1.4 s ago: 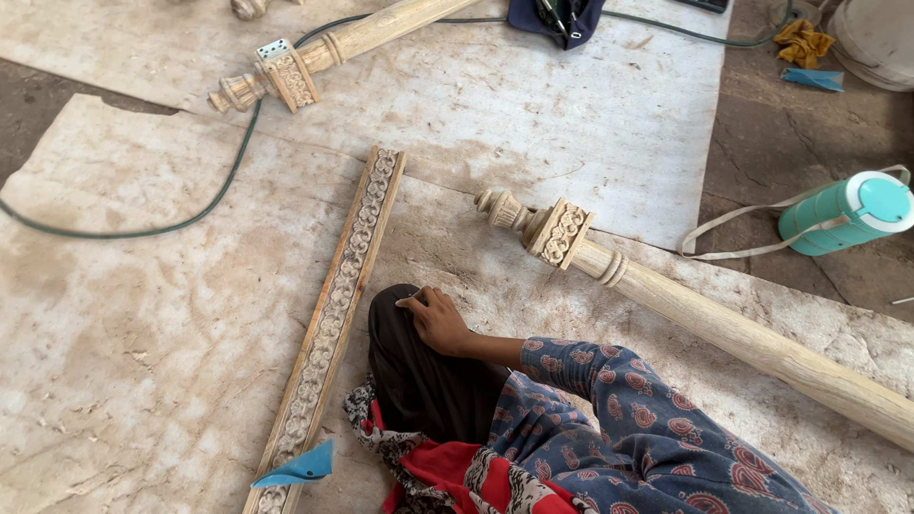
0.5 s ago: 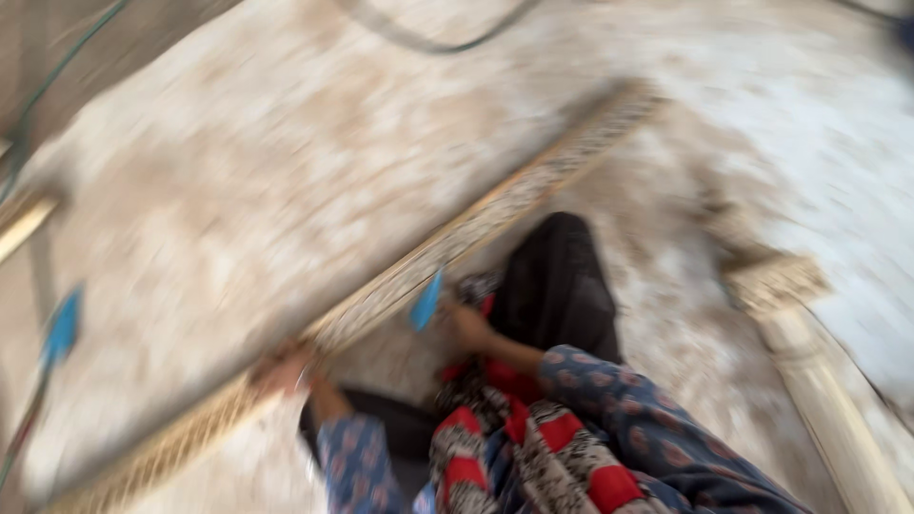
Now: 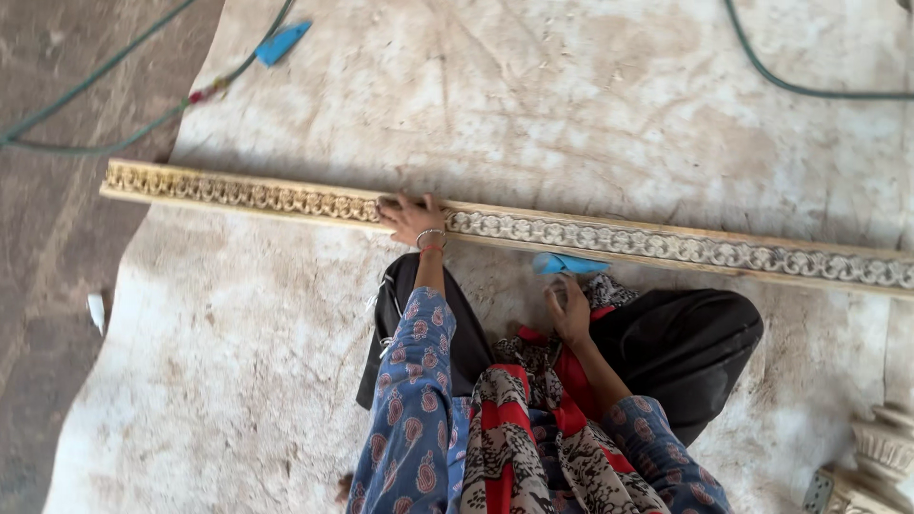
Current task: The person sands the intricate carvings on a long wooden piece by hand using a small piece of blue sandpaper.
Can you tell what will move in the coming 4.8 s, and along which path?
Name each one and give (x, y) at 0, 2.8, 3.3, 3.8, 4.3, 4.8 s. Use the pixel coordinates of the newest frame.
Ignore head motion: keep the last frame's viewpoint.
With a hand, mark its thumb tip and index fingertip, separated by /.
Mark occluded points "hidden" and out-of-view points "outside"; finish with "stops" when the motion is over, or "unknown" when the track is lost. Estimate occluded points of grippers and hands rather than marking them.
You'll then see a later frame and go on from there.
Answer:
long carved wooden strip: (507, 227) hidden (697, 342) (454, 493) stops
blue sandpaper rolled into a cone: (570, 264) outside (739, 282) (618, 241) (598, 239) (593, 207)
right hand: (547, 290)/(555, 276) (847, 329)/(876, 330) (720, 285)/(728, 277) (661, 227)/(663, 214) (641, 223)/(654, 212) (661, 192)/(675, 189)

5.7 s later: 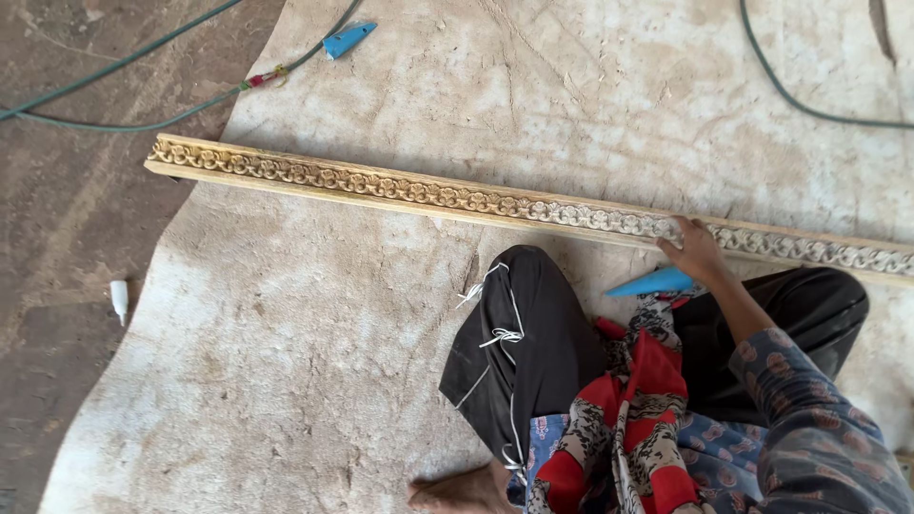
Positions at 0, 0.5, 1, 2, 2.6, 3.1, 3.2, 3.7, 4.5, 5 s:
long carved wooden strip: (564, 213) (584, 213) (587, 224) (513, 246) stops
blue sandpaper rolled into a cone: (654, 281) (654, 281) (654, 281) (650, 285) (681, 269) stops
round blue sanding disc: hidden hidden (564, 239) (616, 312) hidden hidden hidden hidden hidden hidden
left hand: (350, 331)/(336, 323) (370, 372)/(356, 366) (527, 254)/(519, 243) (590, 293)/(589, 287) (587, 282)/(580, 273) (574, 284)/(567, 277) (574, 285)/(568, 277) (653, 294)/(658, 281) (586, 263)/(601, 263) (584, 246)/(613, 244)
right hand: (655, 239)/(674, 213) (666, 220)/(675, 200) (647, 249)/(644, 224) (651, 288)/(639, 271) outside (900, 286)/(869, 266) outside/(879, 254) (680, 253)/(680, 237) (586, 261)/(584, 252) (565, 260)/(560, 259)

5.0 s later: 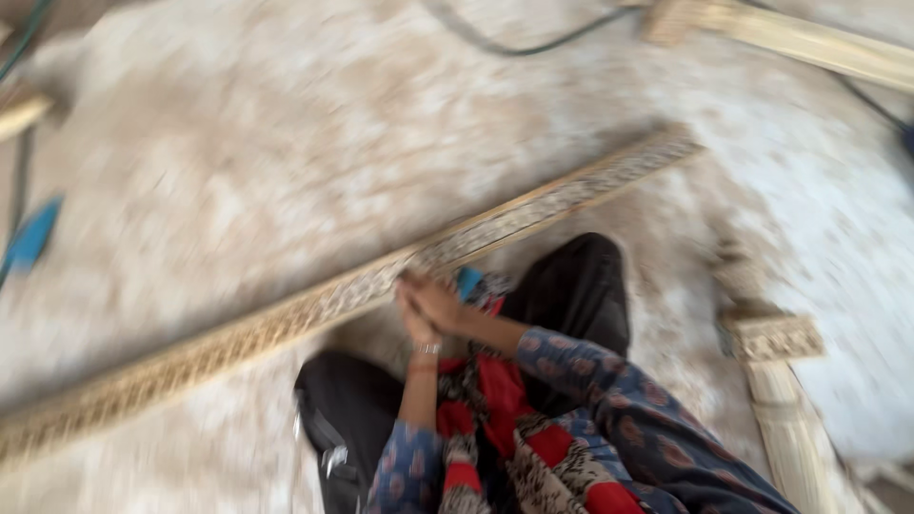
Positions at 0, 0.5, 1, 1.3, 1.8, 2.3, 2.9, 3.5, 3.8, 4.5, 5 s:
long carved wooden strip: (357, 290) (357, 290) (357, 290) (354, 285) (367, 282) (386, 305) (434, 287) (451, 280) (429, 283) (386, 282) (356, 296)
blue sandpaper rolled into a cone: (468, 281) (468, 281) (468, 281) (462, 299) (481, 288) (460, 285) (491, 263) (532, 267) (508, 268) (423, 279) (414, 279)
left hand: (396, 289)/(425, 269) (378, 281)/(383, 275) (428, 264)/(434, 265) (397, 263)/(392, 261) (402, 299)/(379, 252) (422, 285)/(402, 265) (470, 297)/(438, 254) (468, 297)/(447, 250) (485, 278)/(464, 236) (330, 276)/(330, 286) (329, 278)/(332, 290)
right hand: (400, 293)/(397, 291) (382, 304)/(369, 292) (413, 288)/(398, 280) (466, 307)/(447, 288) (487, 309)/(471, 299) (478, 285)/(470, 272) (493, 273)/(486, 253) (528, 279)/(529, 260) (514, 278)/(517, 261) (419, 275)/(402, 267) (423, 274)/(394, 267)

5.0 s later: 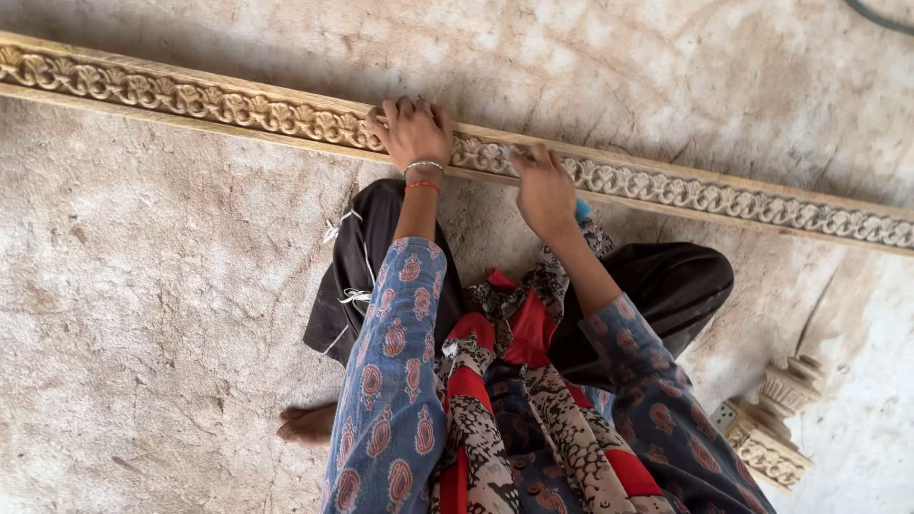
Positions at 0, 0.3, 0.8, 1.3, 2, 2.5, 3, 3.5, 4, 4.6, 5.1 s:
blue sandpaper rolled into a cone: (551, 186) (551, 177) (552, 175) (559, 163) (542, 136) (556, 146) (565, 158) (565, 168) (552, 178) (543, 127) (535, 127)
right hand: (534, 179)/(511, 150) (521, 164)/(506, 147) (522, 166)/(506, 153) (520, 150)/(517, 153) (519, 154)/(521, 159) (523, 152)/(524, 164) (527, 147)/(519, 158) (528, 153)/(522, 160) (507, 156)/(512, 155) (500, 155)/(489, 160) (491, 157)/(481, 160)

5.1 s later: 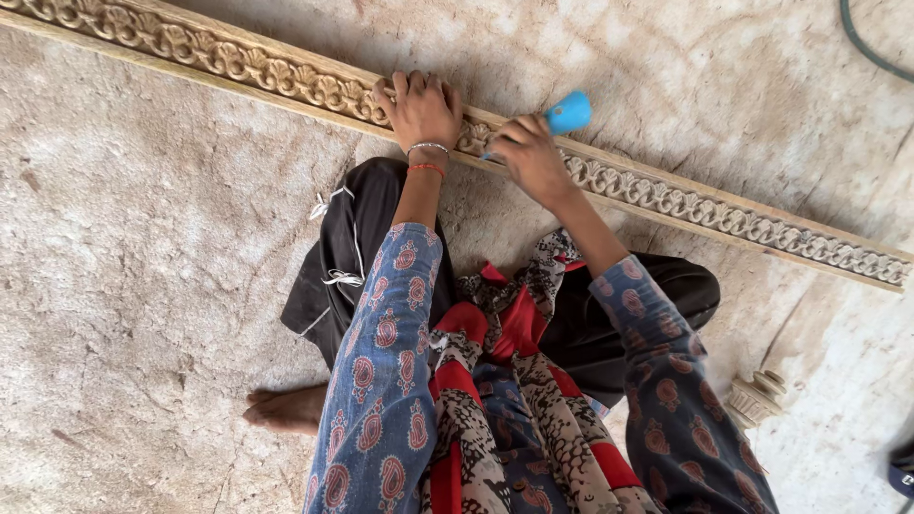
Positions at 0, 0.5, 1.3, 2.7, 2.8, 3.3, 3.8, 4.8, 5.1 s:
blue sandpaper rolled into a cone: (550, 124) (566, 117) (552, 132) (577, 128) (559, 136) (560, 160) (557, 139) (545, 172) (556, 163)
right hand: (501, 150)/(491, 151) (510, 151)/(502, 153) (500, 155)/(491, 157) (521, 143)/(514, 145) (510, 144)/(501, 152) (512, 143)/(507, 139) (512, 131)/(501, 127) (502, 144)/(495, 137) (513, 154)/(497, 141)

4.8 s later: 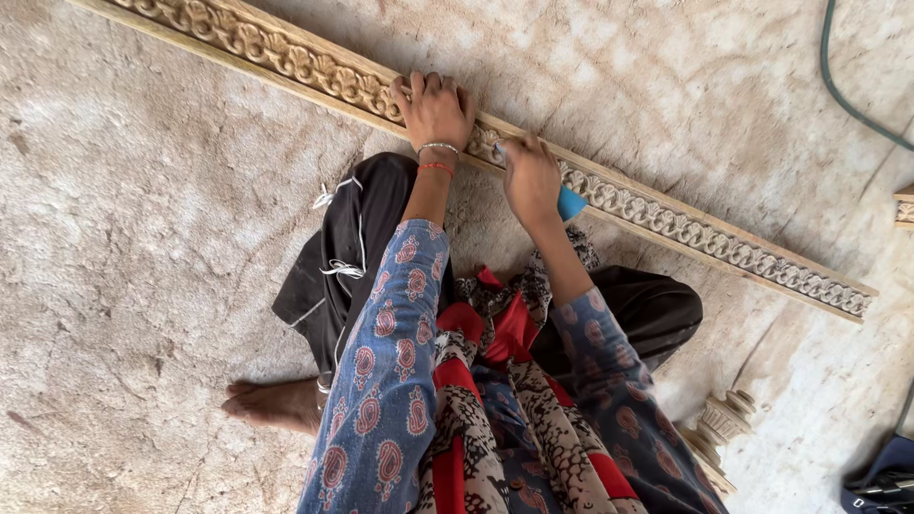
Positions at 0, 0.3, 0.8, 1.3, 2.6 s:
blue sandpaper rolled into a cone: (550, 186) (560, 178) (551, 188) (549, 188) (575, 140)
right hand: (510, 156)/(503, 148) (520, 166)/(505, 152) (513, 172)/(501, 153) (515, 159)/(501, 143) (521, 141)/(512, 135)

